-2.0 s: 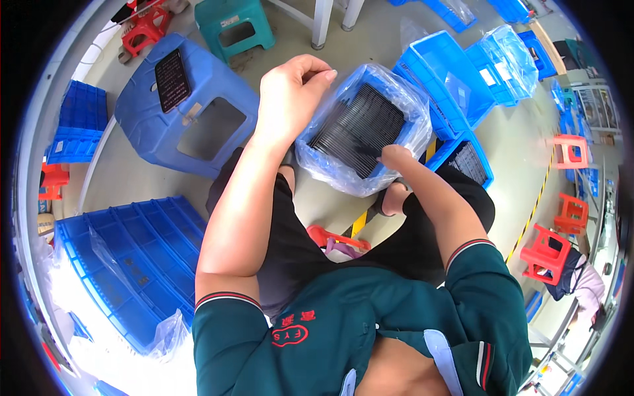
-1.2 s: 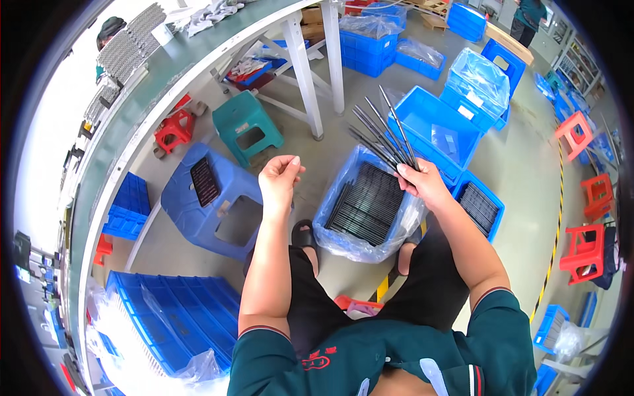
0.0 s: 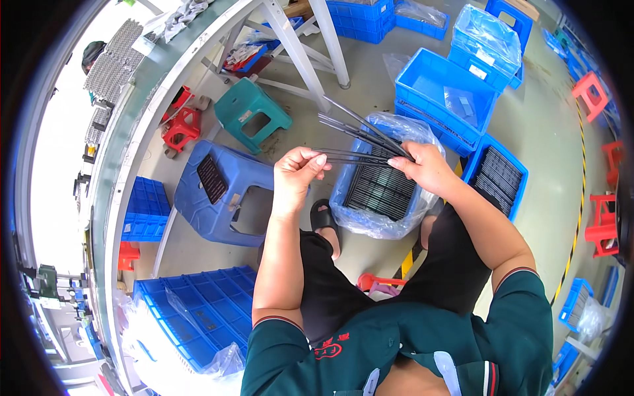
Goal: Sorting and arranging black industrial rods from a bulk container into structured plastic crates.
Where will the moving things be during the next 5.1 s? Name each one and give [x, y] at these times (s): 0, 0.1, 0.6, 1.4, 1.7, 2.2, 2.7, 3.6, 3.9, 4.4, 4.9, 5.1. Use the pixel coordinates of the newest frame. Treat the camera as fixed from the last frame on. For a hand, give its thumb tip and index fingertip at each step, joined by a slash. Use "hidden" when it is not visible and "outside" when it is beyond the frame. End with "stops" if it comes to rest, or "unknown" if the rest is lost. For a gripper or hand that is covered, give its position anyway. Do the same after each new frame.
bundle of thin black rods: [369, 145] [370, 144] [365, 150] [363, 169] [363, 171] [361, 170] [363, 166] [361, 171] [359, 171] [356, 179] stops
left hand: [321, 157]/[321, 156] [316, 155]/[315, 154] [314, 156]/[314, 154] [306, 157]/[307, 156] [310, 163]/[308, 159] [295, 162]/[303, 161] [308, 162]/[312, 157] [309, 165]/[308, 158] [318, 167]/[317, 160] [303, 162]/[304, 159] [296, 163]/[298, 159] [297, 168]/[301, 163]
right hand: [392, 162]/[402, 163] [391, 161]/[402, 163] [389, 164]/[403, 163] [387, 178]/[396, 187] [389, 179]/[396, 188] [388, 178]/[397, 189] [391, 177]/[402, 185] [389, 179]/[397, 189] [386, 180]/[397, 190] [384, 186]/[400, 195] stops

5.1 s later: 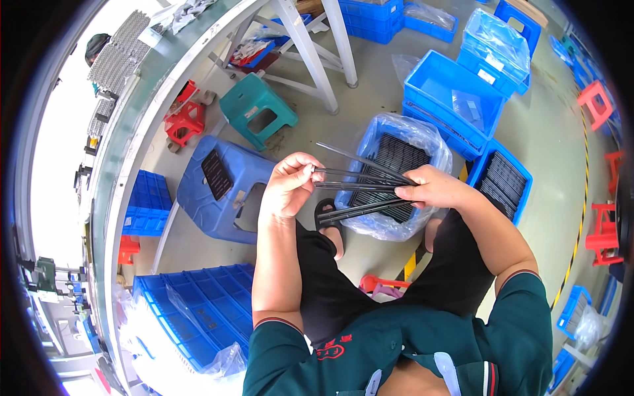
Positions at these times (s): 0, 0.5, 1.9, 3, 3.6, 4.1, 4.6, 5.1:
bundle of thin black rods: [368, 183] [368, 181] [370, 184] [482, 224] [475, 223] [473, 220] hidden hidden
left hand: [307, 166]/[311, 162] [324, 168]/[325, 162] [301, 153]/[302, 150] [317, 149]/[319, 147] [313, 152]/[314, 152] [317, 151]/[319, 150] [320, 153]/[322, 152] [325, 154]/[326, 153]
right hand: [397, 193]/[413, 200] [396, 189]/[412, 197] [402, 194]/[420, 197] [489, 244]/[497, 242] [489, 239]/[490, 234] [482, 232]/[486, 229] [490, 230]/[491, 227] [471, 220]/[470, 217]

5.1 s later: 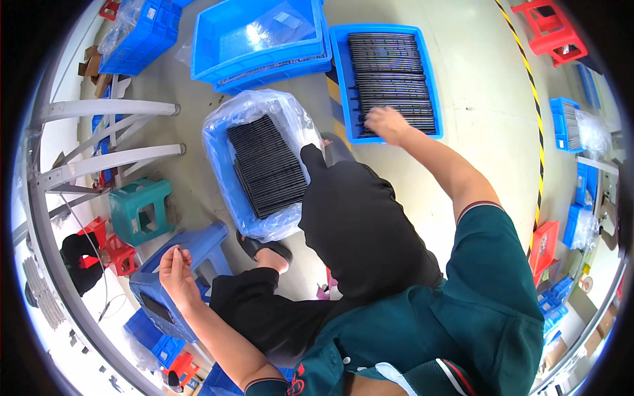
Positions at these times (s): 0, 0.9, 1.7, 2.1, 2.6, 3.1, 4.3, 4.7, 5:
bundle of thin black rods: hidden hidden hidden hidden [282, 163] [273, 166] [292, 163] [187, 193] [139, 186]
left hand: [176, 251]/[177, 246] [180, 264]/[181, 258] [185, 271]/[185, 265] [171, 277]/[170, 270] [170, 292]/[169, 285] [170, 295]/[168, 288] [155, 285]/[155, 275] [149, 277]/[150, 271] [153, 277]/[154, 271]
right hand: [380, 129]/[378, 126] [379, 137]/[375, 134] [383, 124]/[378, 121] [288, 132]/[289, 129] [300, 151]/[298, 144] [289, 153]/[292, 151] [309, 157]/[313, 148] [211, 197]/[232, 188] [177, 195]/[199, 195]

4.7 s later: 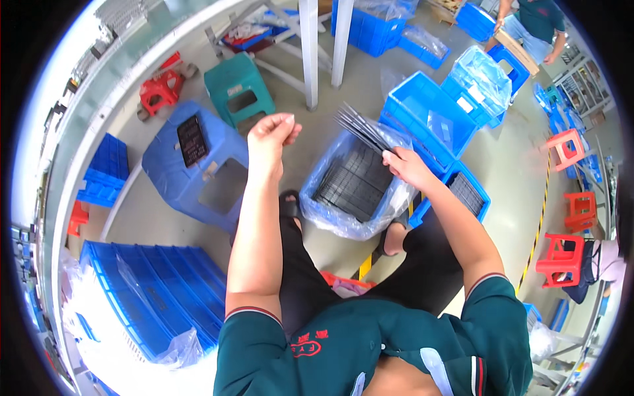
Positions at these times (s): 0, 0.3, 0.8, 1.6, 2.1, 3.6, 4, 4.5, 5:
bundle of thin black rods: [368, 134] [402, 103] [379, 123] [368, 134] [367, 137] [364, 151] stops
left hand: [290, 118]/[291, 118] [294, 123]/[296, 122] [304, 126]/[309, 125] [319, 143]/[319, 141] [305, 134]/[306, 133] [307, 152]/[311, 147] [307, 151]/[312, 149] [312, 147]/[317, 146] [316, 146]/[320, 148]
right hand: [384, 153]/[388, 165] [416, 135]/[412, 148] [402, 152]/[407, 154] [393, 158]/[400, 155] [390, 159]/[400, 156] [390, 164]/[401, 160] [387, 166]/[397, 161] [386, 165]/[395, 162] [391, 168]/[400, 163]

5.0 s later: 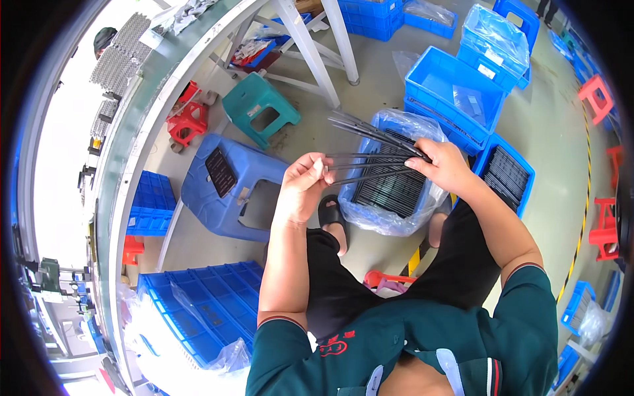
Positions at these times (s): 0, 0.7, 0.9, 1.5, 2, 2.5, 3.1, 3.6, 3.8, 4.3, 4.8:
bundle of thin black rods: [376, 150] [389, 189] [390, 199] [433, 197] [409, 175] [392, 173] [398, 171] [402, 183] [403, 177] [398, 160] [391, 148]
left hand: [322, 161]/[328, 160] [351, 206]/[346, 219] [354, 212]/[348, 226] [322, 189]/[315, 205] [349, 182]/[358, 182] [347, 183]/[350, 179] [347, 190]/[347, 190] [346, 198]/[342, 205] [343, 192]/[339, 202] [347, 180]/[347, 167] [335, 154]/[335, 147]
right hand: [408, 165]/[419, 156] [423, 192]/[433, 182] [427, 200]/[437, 189] [457, 206]/[462, 201] [438, 190]/[442, 192] [426, 192]/[432, 197] [432, 188]/[444, 183] [447, 183]/[451, 173] [443, 182]/[449, 173] [428, 177]/[438, 169] [419, 168]/[431, 162]

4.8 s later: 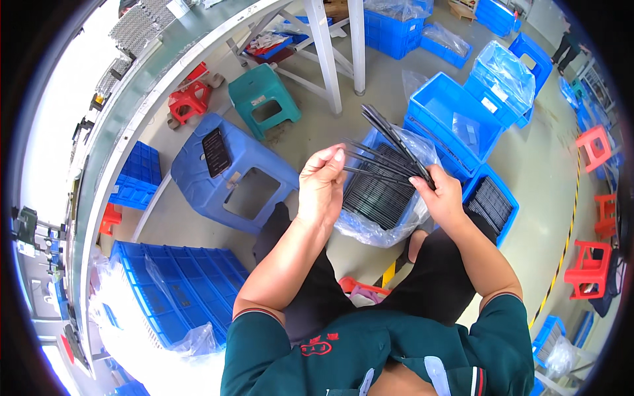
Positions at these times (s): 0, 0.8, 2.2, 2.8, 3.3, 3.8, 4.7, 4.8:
left hand: [337, 152]/[338, 146] [345, 147]/[351, 143] [330, 145]/[331, 137] [336, 150]/[341, 142] [339, 155]/[344, 151] [340, 156]/[344, 151] [334, 168]/[340, 164] [333, 169]/[339, 164]
right hand: [412, 181]/[424, 177] [414, 182]/[418, 191] [414, 183]/[424, 193] [412, 183]/[422, 192] [417, 182]/[428, 186] stops

